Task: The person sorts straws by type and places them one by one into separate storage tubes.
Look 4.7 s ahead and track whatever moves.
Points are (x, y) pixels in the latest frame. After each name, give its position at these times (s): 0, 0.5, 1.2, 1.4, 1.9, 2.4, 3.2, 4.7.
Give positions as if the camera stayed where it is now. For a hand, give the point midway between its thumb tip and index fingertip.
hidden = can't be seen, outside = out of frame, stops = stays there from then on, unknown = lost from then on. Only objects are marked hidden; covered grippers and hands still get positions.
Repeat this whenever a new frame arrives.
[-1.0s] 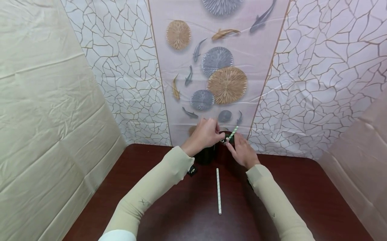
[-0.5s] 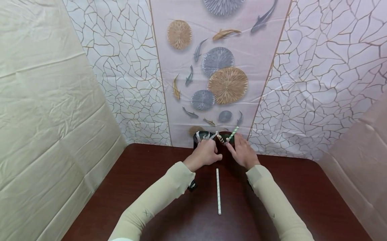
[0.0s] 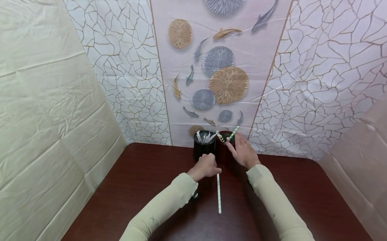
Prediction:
white paper straw with pale pattern: (219, 191) (219, 191) (219, 190) (218, 190) (217, 189) (216, 188) (213, 186) (220, 147)
left hand: (221, 170) (220, 175) (221, 174) (221, 173) (219, 173) (218, 173) (217, 170) (225, 129)

